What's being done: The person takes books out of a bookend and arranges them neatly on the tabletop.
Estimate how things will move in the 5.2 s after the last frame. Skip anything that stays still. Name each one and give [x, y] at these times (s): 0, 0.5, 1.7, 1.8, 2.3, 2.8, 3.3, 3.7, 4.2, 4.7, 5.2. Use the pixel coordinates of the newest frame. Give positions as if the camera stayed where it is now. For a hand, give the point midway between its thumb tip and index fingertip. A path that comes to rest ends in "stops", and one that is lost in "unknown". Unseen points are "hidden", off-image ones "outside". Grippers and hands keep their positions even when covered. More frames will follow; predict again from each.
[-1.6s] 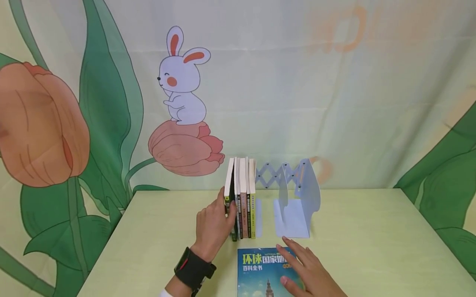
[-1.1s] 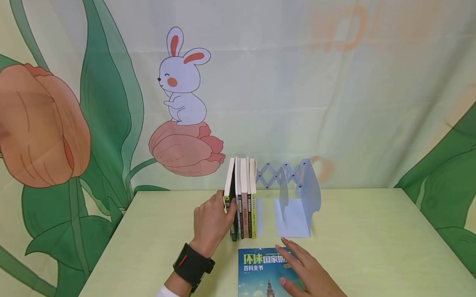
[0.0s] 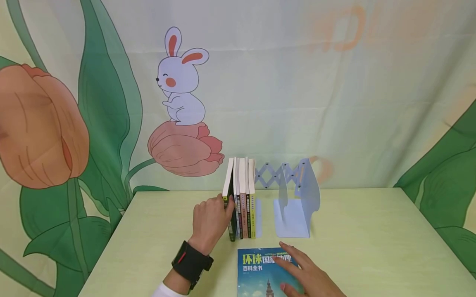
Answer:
green Diary of a Wimpy Kid book: [229, 195] [228, 195] [227, 186] [227, 185] [226, 178] [225, 172] [224, 168] [222, 165] [221, 161] [218, 156] [217, 153]
left hand: [223, 198] [224, 198] [220, 193] [220, 191] [219, 186] [217, 183] [216, 178] [215, 174] [213, 167] [208, 163] [204, 159]

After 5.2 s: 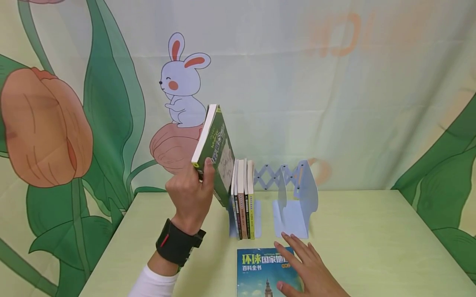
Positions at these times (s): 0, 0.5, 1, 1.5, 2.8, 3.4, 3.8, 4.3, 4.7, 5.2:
green Diary of a Wimpy Kid book: [217, 153] [218, 151] [219, 149] [223, 157] [238, 188] [245, 202] [252, 214] [258, 226] [262, 236] [265, 244]
left hand: [205, 159] [202, 156] [199, 155] [203, 163] [217, 195] [224, 210] [229, 223] [234, 235] [237, 235] [241, 228]

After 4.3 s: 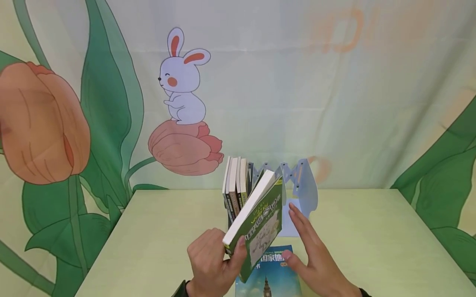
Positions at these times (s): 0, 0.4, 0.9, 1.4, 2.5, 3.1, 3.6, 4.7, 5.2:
green Diary of a Wimpy Kid book: [257, 225] [262, 235] [264, 243] [266, 248] [268, 244] [270, 240] [271, 242] [271, 253] [271, 259]
left hand: [233, 233] [236, 234] [240, 226] [237, 226] [241, 223] [241, 223] [240, 222] [239, 228] [238, 232]
right hand: [276, 222] [279, 216] [280, 214] [282, 216] [285, 217] [287, 216] [288, 219] [285, 228] [283, 232]

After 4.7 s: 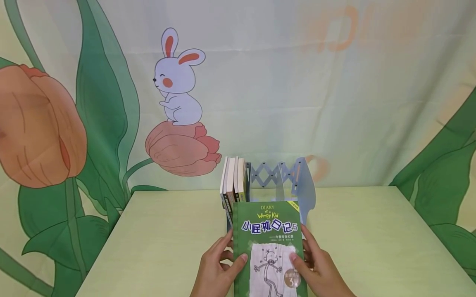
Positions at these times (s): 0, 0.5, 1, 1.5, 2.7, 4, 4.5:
green Diary of a Wimpy Kid book: [269, 253] [269, 259] [268, 262] [269, 267] [270, 277] [268, 280] [267, 281]
left hand: [237, 228] [236, 232] [237, 236] [238, 242] [239, 257] [237, 264] [236, 264]
right hand: [283, 227] [282, 231] [281, 235] [280, 239] [279, 253] [276, 261] [276, 262]

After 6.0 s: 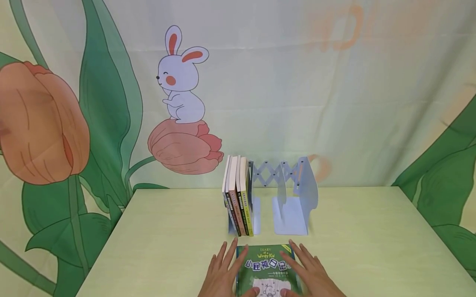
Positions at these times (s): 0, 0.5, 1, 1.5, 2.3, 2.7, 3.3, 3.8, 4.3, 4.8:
left hand: [247, 252] [238, 238] [227, 223] [220, 211] [219, 202] [220, 199] [222, 195] stops

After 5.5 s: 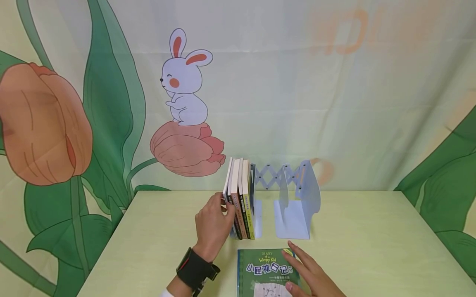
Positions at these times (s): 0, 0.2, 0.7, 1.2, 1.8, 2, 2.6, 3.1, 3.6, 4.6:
thin book with white and yellow cover: [228, 196] [228, 194] [229, 193] [228, 192] [228, 192] [228, 192] [226, 188] [225, 185] [225, 182] [223, 178]
left hand: [224, 194] [224, 194] [225, 190] [225, 192] [224, 192] [224, 191] [222, 188] [221, 187] [220, 184] [219, 179]

